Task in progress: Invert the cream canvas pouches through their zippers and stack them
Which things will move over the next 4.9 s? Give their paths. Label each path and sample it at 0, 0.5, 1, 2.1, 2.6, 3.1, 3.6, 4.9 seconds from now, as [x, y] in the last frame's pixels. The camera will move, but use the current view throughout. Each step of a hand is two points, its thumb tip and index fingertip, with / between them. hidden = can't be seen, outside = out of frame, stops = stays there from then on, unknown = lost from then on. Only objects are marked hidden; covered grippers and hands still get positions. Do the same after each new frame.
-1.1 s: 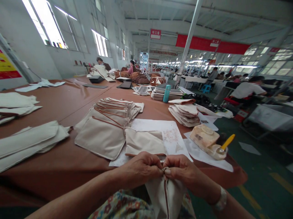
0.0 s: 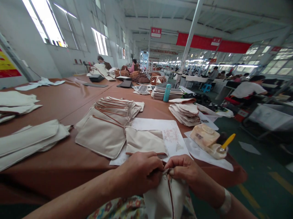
cream canvas pouch with brown trim: [166, 197] [167, 199] [166, 198] [160, 201] [159, 208] [159, 215] [166, 209] hidden
left hand: [157, 173]/[160, 177] [158, 175]/[158, 178] [163, 182]/[161, 176] [165, 179]/[161, 184] [163, 184]/[160, 187] [171, 186]/[160, 189] [165, 186]/[159, 188] [173, 191]/[162, 190]
right hand: [170, 176]/[165, 178] [168, 177]/[166, 178] [170, 177]/[168, 178] [166, 176]/[169, 180] [170, 181]/[166, 186] unknown

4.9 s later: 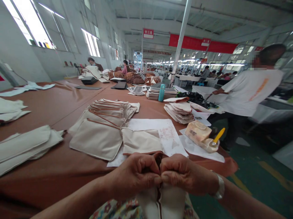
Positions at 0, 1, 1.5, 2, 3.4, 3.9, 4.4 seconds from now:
cream canvas pouch with brown trim: [162, 198] [160, 195] [156, 167] [175, 95] [175, 104] stops
cream canvas pouch with brown trim: [142, 141] [142, 141] [142, 141] [142, 141] [146, 179] [133, 202] [137, 202]
left hand: [165, 181]/[156, 182] [170, 180]/[157, 175] [154, 155]/[152, 158] [142, 137]/[142, 132] [122, 199]/[136, 178] [133, 185]/[143, 171] [132, 184]/[134, 187]
right hand: [163, 179]/[172, 185] [160, 174]/[155, 176] [151, 173]/[149, 167] [184, 100]/[186, 100] [147, 165]/[151, 157] [137, 180]/[149, 168] [145, 179]/[141, 184]

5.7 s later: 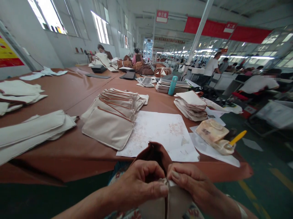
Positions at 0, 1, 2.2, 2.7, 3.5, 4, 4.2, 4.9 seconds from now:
cream canvas pouch with brown trim: [165, 198] [170, 189] [171, 194] [171, 196] [174, 199] [174, 198] [173, 198] [173, 208]
left hand: [168, 185]/[162, 187] [171, 171]/[168, 175] [164, 170]/[169, 175] [169, 177]/[171, 183] [172, 174]/[163, 183] [172, 179]/[170, 183] [171, 177]/[169, 185] [182, 190]/[178, 195]
right hand: [172, 173]/[176, 189] [173, 176]/[176, 180] [179, 183]/[183, 188] [178, 178]/[182, 183] [176, 181]/[177, 180] [174, 178]/[176, 179] [175, 173]/[175, 178] [192, 206]/[179, 198]

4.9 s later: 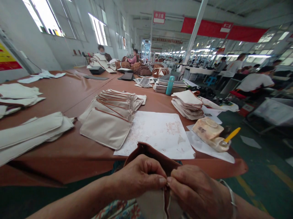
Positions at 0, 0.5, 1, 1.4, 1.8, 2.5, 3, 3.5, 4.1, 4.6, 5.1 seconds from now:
cream canvas pouch with brown trim: [161, 200] [165, 201] [166, 201] [172, 200] [169, 198] [155, 189] [159, 189] [168, 190] [174, 191] [174, 193] [172, 193]
left hand: [170, 183]/[168, 188] [173, 185]/[166, 190] [177, 183]/[165, 192] [174, 190]/[163, 190] [171, 179]/[162, 184] [168, 179]/[146, 174] [160, 180]/[157, 167] [170, 174]/[169, 174] [171, 171]/[170, 174] [169, 166]/[166, 172] [176, 171]/[166, 177]
right hand: [178, 197]/[167, 190] [168, 181]/[178, 191] [173, 185]/[181, 193] [176, 177]/[189, 186] [180, 178]/[174, 162] [174, 167]/[167, 150] [172, 172]/[176, 174] [173, 166]/[175, 171] [173, 171]/[174, 172] [172, 174]/[174, 177] [174, 166]/[177, 172]

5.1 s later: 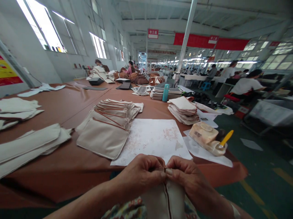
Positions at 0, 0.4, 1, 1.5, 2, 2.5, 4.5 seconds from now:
cream canvas pouch with brown trim: [164, 198] [165, 200] [163, 201] [167, 199] [167, 201] [167, 199] [168, 105]
left hand: [168, 176]/[159, 182] [166, 180]/[164, 184] [173, 182]/[164, 187] [168, 181]/[163, 187] [170, 192]/[163, 184] unknown
right hand: [165, 170]/[170, 177] [165, 174]/[166, 177] [174, 187]/[170, 195] [171, 175]/[176, 188] [169, 177]/[173, 183] [172, 175]/[175, 183] [162, 128]/[164, 129]

